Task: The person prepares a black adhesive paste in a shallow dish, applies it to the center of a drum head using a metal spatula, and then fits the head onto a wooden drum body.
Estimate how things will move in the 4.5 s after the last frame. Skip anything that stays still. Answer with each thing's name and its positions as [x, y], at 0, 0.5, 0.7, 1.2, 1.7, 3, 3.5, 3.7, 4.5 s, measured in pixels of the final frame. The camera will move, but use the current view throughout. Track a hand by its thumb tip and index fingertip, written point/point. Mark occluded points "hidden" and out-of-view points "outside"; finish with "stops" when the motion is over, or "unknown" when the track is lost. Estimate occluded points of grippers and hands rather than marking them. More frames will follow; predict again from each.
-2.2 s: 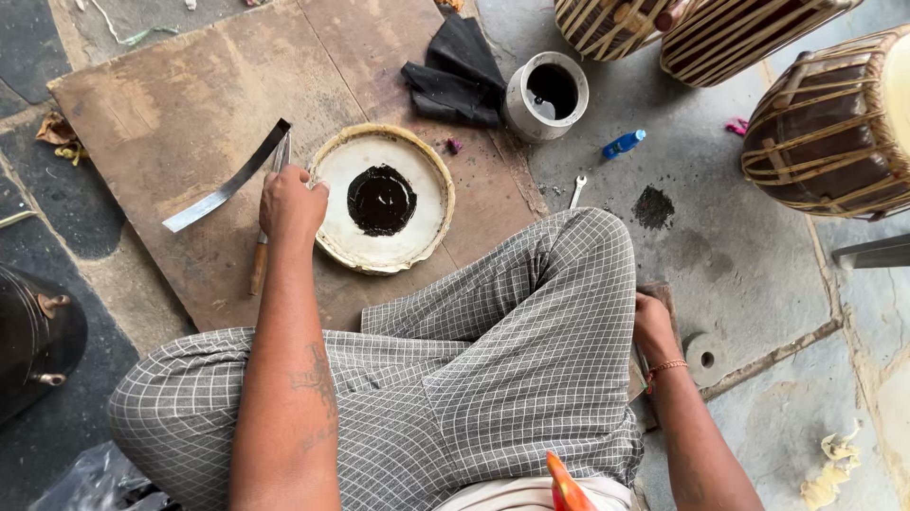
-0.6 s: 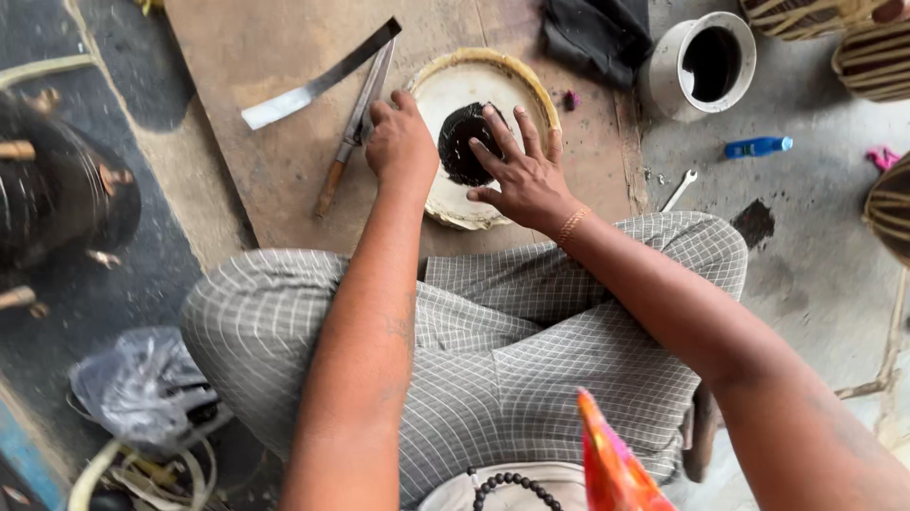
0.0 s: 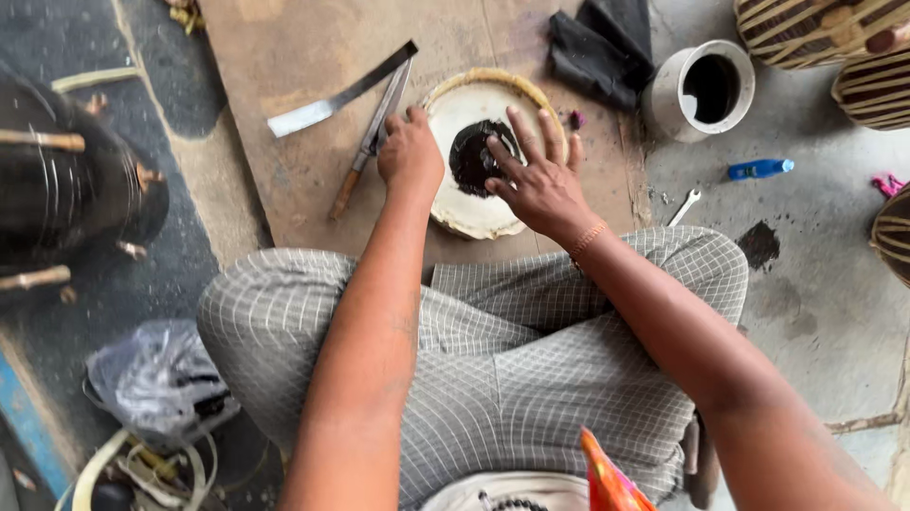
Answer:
round drum head with black center: [489, 153] [493, 141] [489, 140] [508, 178] stops
thin metal rod tool: hidden hidden hidden hidden hidden hidden [571, 253] [532, 221] [511, 207]
left hand: [420, 140]/[406, 111] [432, 130]/[414, 101] [453, 120]/[420, 80] [46, 440]/[17, 428] [119, 481]/[120, 480] unknown
right hand: [487, 183]/[492, 141] [499, 179]/[496, 158] [545, 163]/[546, 162] [564, 204]/[566, 204] [577, 227]/[582, 227] [773, 331]/[796, 315] [575, 247]/[547, 240] [610, 236]/[580, 215] [609, 291]/[606, 243]

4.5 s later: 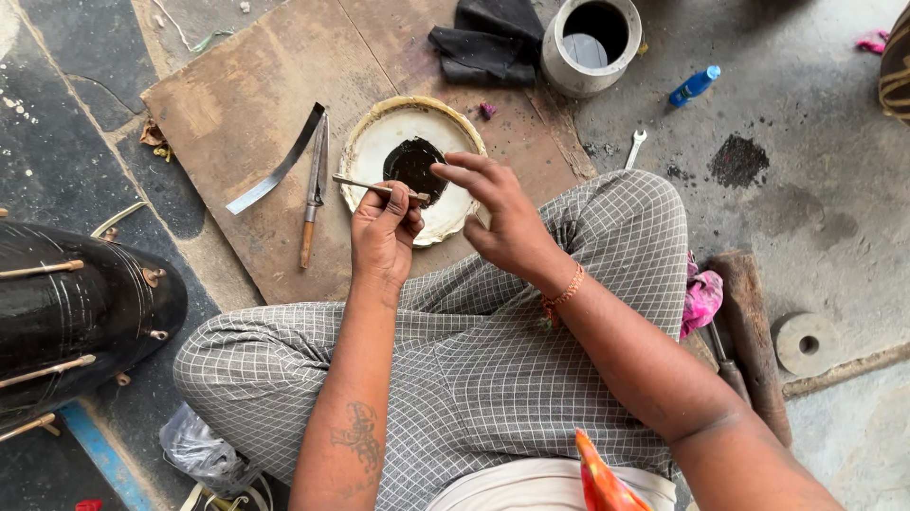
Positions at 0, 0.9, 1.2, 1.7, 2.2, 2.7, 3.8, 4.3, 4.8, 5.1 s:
round drum head with black center: [414, 169] [414, 169] [414, 169] [414, 169] [414, 169] [414, 169] [450, 172] [453, 173] stops
thin metal rod tool: [381, 187] [385, 192] [403, 199] [381, 188] [379, 187] [451, 190] [407, 150] [408, 154] [409, 138] [405, 161]
left hand: [398, 187]/[401, 189] [402, 188]/[406, 191] [393, 192]/[408, 203] [403, 188]/[405, 194] [416, 188]/[414, 193] [458, 207]/[446, 192] [370, 155]/[369, 147] [370, 165]/[370, 158] [371, 172]/[371, 165] [373, 174]/[374, 170]
right hand: [475, 226]/[433, 186] [479, 226]/[435, 188] [480, 211]/[456, 185] [476, 227]/[436, 201] [473, 224]/[440, 198] [445, 175]/[438, 152] [412, 143]/[411, 142] [411, 151]/[412, 149] [411, 146]/[406, 140] [408, 165]/[401, 159]

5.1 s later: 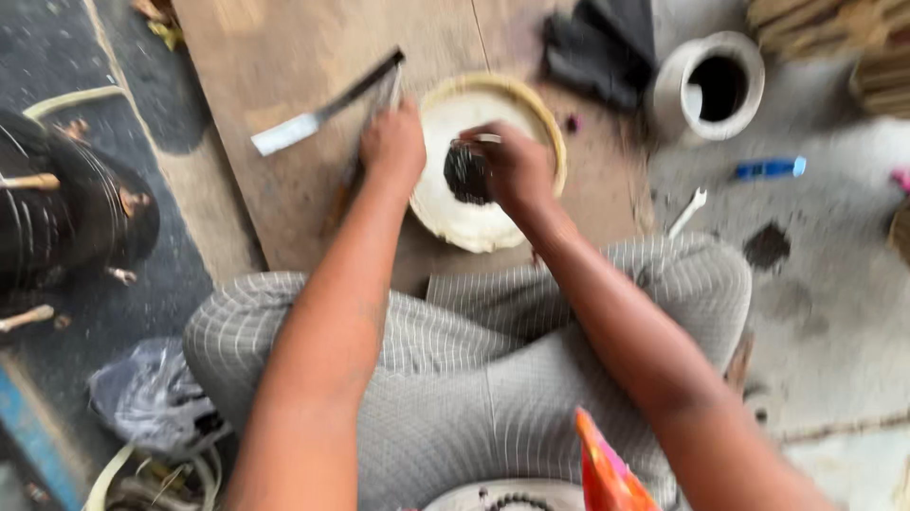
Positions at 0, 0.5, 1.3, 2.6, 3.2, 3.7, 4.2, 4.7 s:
thin metal rod tool: [478, 141] [502, 122] [486, 127] [501, 134] [528, 106] [493, 143] [508, 129] [503, 116]
left hand: [405, 126]/[404, 120] [416, 132]/[406, 111] [405, 129]/[399, 115] [413, 132]/[408, 117] [406, 151]/[393, 134] [428, 150]/[410, 118] [409, 132]/[406, 125] [431, 150]/[404, 117]
right hand: [478, 146]/[475, 137] [506, 115]/[513, 114] [487, 125]/[493, 119] [502, 123]/[517, 122] [531, 92]/[525, 107] [490, 130]/[499, 131] [508, 124]/[508, 126] [498, 119]/[506, 116]

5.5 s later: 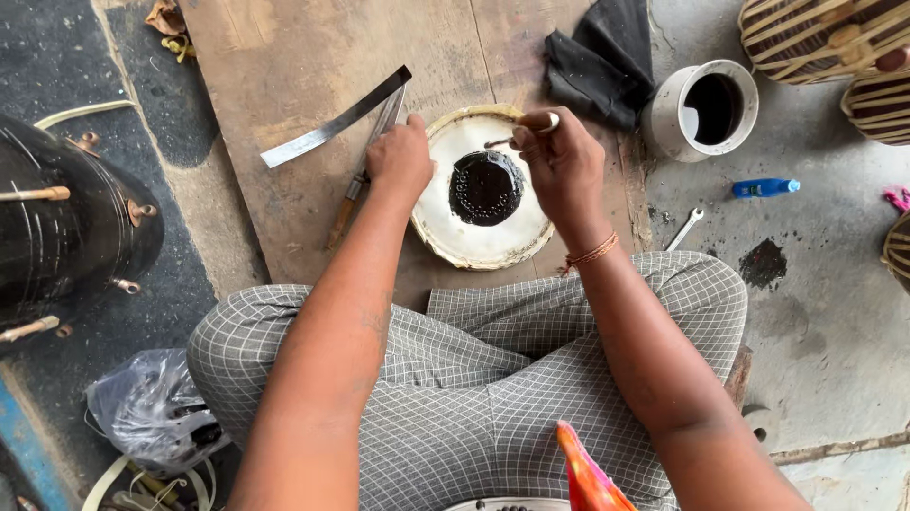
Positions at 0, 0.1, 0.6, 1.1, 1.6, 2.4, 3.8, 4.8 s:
thin metal rod tool: [520, 133] [510, 138] [515, 131] [541, 123] [515, 142] [493, 153] [499, 160] [507, 148]
left hand: [436, 161]/[412, 130] [433, 159]/[414, 131] [425, 149]/[414, 123] [419, 148]/[412, 129] [413, 151]/[410, 141] stops
right hand: [523, 127]/[529, 128] [502, 141]/[512, 140] [501, 134]/[509, 133] [527, 115]/[530, 117] [515, 137]/[521, 139] [488, 159]/[493, 156] [492, 160]/[496, 158] [486, 150]/[490, 146]

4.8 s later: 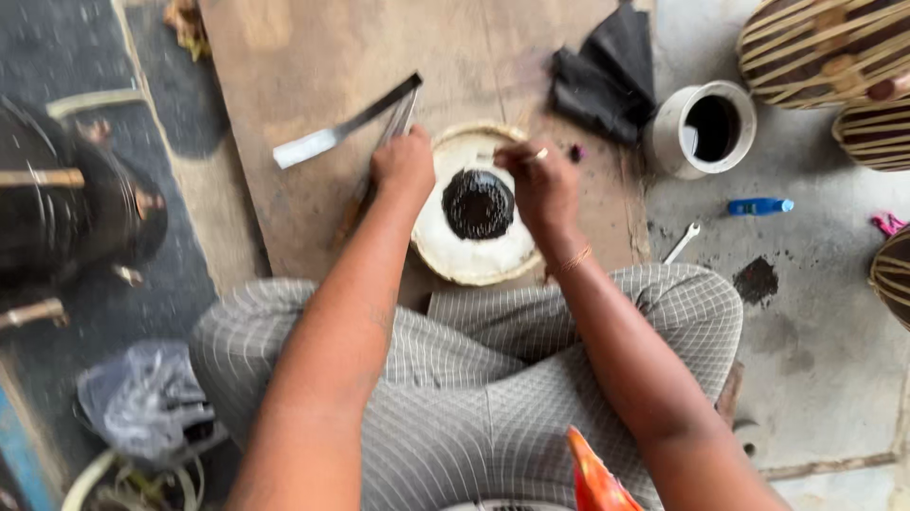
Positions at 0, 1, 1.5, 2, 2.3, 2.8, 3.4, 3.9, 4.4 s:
round drum head with black center: [479, 203] [479, 201] [479, 194] [477, 181] [480, 182] [481, 184] [487, 169] [485, 176] [483, 176]
thin metal rod tool: [513, 156] [506, 161] [515, 168] [522, 166] [524, 168] [527, 167] [503, 157] [492, 174] [505, 188]
left hand: [417, 153]/[413, 133] [410, 150]/[409, 143] [409, 147]/[410, 138] [405, 139]/[406, 137] [405, 133]/[406, 131] [408, 136]/[409, 134] [411, 136]/[415, 142] [411, 134]/[412, 143] [408, 147]/[412, 151]
right hand: [493, 158]/[497, 153] [499, 164]/[507, 159] [508, 164]/[512, 153] [513, 165]/[516, 153] [512, 157]/[515, 156] [512, 155]/[514, 155] [503, 158]/[500, 159] [492, 176]/[489, 172] [506, 186]/[501, 189]

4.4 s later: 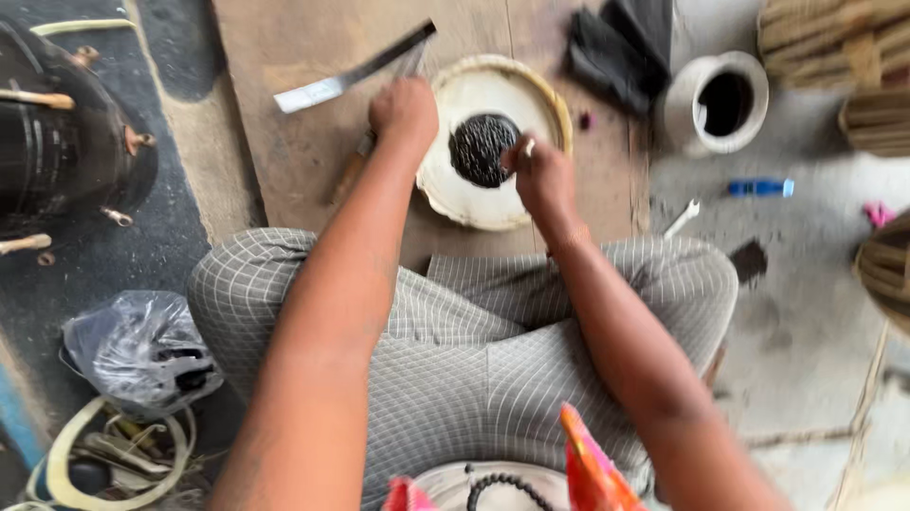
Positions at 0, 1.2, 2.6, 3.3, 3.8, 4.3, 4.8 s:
thin metal rod tool: [518, 155] [489, 156] [567, 92] [534, 124] [514, 142] [526, 116] [514, 119]
left hand: [416, 106]/[419, 111] [412, 116]/[416, 122] [405, 111]/[407, 107] [431, 136]/[406, 95] [422, 128]/[410, 100] [415, 116]/[411, 96] [415, 116]/[410, 100]
right hand: [518, 154]/[513, 156] [492, 161]/[488, 158] [544, 86]/[554, 93] [531, 122]/[533, 118] [519, 131]/[520, 126] [519, 108]/[527, 109] [504, 111]/[509, 111]

